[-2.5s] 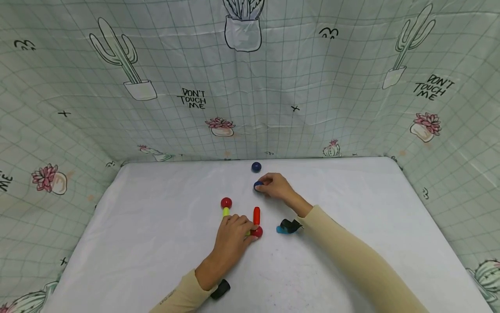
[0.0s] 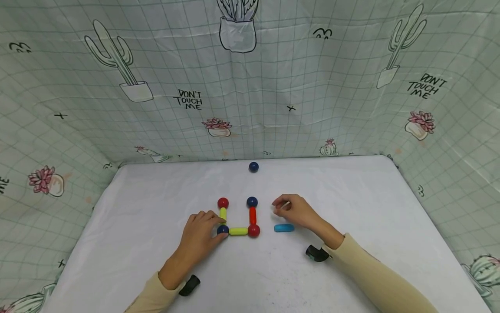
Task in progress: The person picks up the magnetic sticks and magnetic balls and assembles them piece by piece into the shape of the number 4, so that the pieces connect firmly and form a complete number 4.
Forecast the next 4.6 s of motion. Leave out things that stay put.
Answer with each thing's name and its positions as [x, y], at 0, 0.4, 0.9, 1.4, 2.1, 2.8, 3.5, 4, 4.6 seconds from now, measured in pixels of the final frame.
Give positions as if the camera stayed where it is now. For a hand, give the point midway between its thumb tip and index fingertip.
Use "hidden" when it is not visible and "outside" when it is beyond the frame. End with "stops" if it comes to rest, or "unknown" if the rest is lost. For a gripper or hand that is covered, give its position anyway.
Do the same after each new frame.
light blue magnetic stick: [284, 228] [284, 228] [284, 228] [279, 230] [261, 248] [256, 248] stops
left hand: [228, 228] [229, 228] [247, 230] [256, 230] stops
right hand: [275, 208] [281, 213] [282, 226] [278, 230] [261, 244] [258, 244] [257, 245] [270, 219] [267, 188]

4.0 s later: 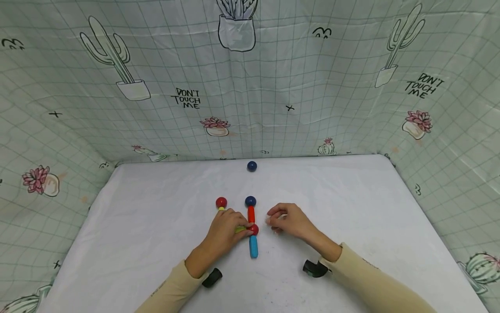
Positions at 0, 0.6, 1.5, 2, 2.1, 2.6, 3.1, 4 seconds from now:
dark blue magnetic ball: [252, 166] [252, 166] [251, 166] [251, 167] [252, 168] [255, 178] [262, 199] [272, 226]
right hand: [269, 218] [265, 188] [255, 165] [252, 166] [252, 167] [257, 177] [264, 198] [273, 223]

